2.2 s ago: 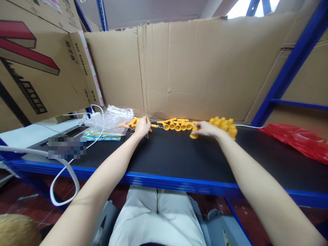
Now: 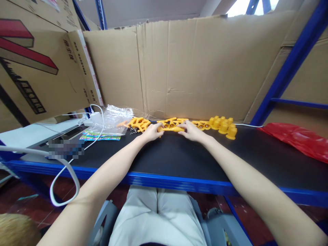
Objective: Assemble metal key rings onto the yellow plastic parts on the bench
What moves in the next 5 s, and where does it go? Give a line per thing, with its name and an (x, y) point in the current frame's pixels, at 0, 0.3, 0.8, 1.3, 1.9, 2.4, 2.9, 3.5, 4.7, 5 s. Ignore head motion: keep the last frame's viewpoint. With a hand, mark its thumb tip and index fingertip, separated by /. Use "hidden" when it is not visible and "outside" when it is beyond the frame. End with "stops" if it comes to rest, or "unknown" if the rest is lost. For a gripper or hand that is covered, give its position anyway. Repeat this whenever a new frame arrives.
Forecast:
right hand: (179, 133)/(176, 127) (179, 133)/(177, 125) (179, 128)/(180, 130) (180, 126)/(182, 132) (179, 129)/(180, 129) (180, 132)/(180, 127) (179, 129)/(180, 129) (179, 126)/(182, 132) (177, 127)/(178, 129) (176, 132)/(177, 131)

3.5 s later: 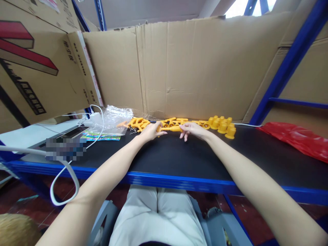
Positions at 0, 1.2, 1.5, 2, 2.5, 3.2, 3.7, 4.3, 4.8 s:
right hand: (178, 126)/(181, 132) (176, 127)/(177, 129) (175, 132)/(177, 131) (174, 131)/(175, 135) (178, 131)/(178, 129) (175, 129)/(176, 127) (176, 130)/(176, 130) (174, 129)/(176, 128) (175, 131)/(177, 132)

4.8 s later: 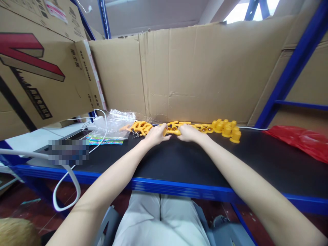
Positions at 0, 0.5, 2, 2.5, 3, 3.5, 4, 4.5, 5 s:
yellow bell-shaped plastic part: (177, 133) (170, 129) hidden hidden hidden hidden hidden hidden hidden
yellow plastic stem with spring: (170, 131) (161, 124) hidden hidden hidden hidden hidden hidden hidden
yellow bell-shaped plastic part: (235, 137) (235, 137) (235, 135) (215, 139) (197, 142) (183, 138) (182, 133) stops
yellow plastic stem with spring: hidden hidden hidden (151, 131) (152, 132) (152, 131) (152, 131) (160, 133) (161, 133)
left hand: (170, 136)/(167, 129) (158, 129)/(159, 117) (150, 132)/(155, 130) (147, 137)/(153, 133) (150, 131)/(151, 131) (147, 133)/(148, 128) (146, 132)/(147, 130) (154, 135)/(157, 133) (156, 135)/(158, 133)
right hand: (178, 135)/(179, 135) (170, 133)/(168, 125) (222, 117)/(226, 123) unknown

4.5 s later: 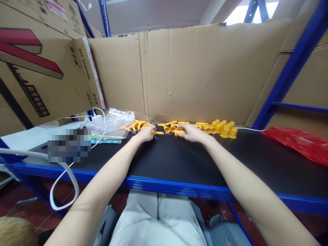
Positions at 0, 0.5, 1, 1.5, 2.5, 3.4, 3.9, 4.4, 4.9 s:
left hand: (153, 135)/(155, 133) (155, 135)/(157, 133) (155, 135)/(157, 133) (158, 134)/(160, 132) (162, 133)/(162, 130) (161, 134)/(162, 130) (161, 134)/(162, 130) (164, 134)/(161, 129) (166, 135)/(162, 129)
right hand: (180, 135)/(176, 127) (181, 134)/(181, 127) (178, 134)/(179, 130) (176, 134)/(177, 131) (179, 128)/(180, 133) (180, 123)/(181, 138) (178, 124)/(180, 137) (178, 131)/(180, 129) (178, 130)/(179, 127)

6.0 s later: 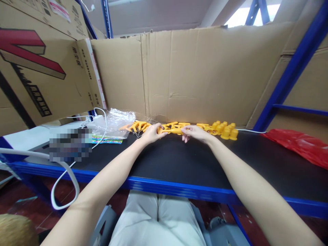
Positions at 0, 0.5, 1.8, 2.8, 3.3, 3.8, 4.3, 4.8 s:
yellow bell-shaped plastic part: hidden hidden hidden hidden hidden (206, 137) (176, 134) (175, 134)
left hand: (168, 133)/(163, 130) (167, 133)/(163, 130) (169, 133)/(165, 128) (168, 138)/(168, 133) (153, 133)/(160, 131) (148, 135)/(153, 131) (151, 130)/(153, 129) (153, 133)/(155, 131)
right hand: (180, 130)/(182, 134) (180, 129)/(180, 129) (180, 125)/(180, 132) (209, 126)/(213, 124) unknown

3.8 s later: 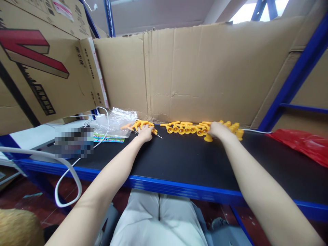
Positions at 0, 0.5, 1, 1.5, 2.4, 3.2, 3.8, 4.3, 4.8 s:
yellow bell-shaped plastic part: (209, 137) (178, 133) (177, 133) (181, 133) (177, 131) stops
yellow plastic stem with spring: (153, 131) (158, 130) (159, 132) (159, 132) (160, 131) (164, 131) stops
left hand: (150, 134)/(155, 130) (153, 129)/(155, 128) (155, 132)/(157, 131) (154, 132)/(157, 131) (157, 133)/(158, 131) (162, 133)/(162, 130) stops
right hand: (204, 125)/(208, 127) (181, 138)/(185, 135) (177, 137)/(176, 134) (180, 136)/(180, 133) (181, 129)/(182, 127) (180, 131)/(181, 134) (181, 135)/(180, 131) (181, 125)/(183, 136) (180, 132)/(180, 131)

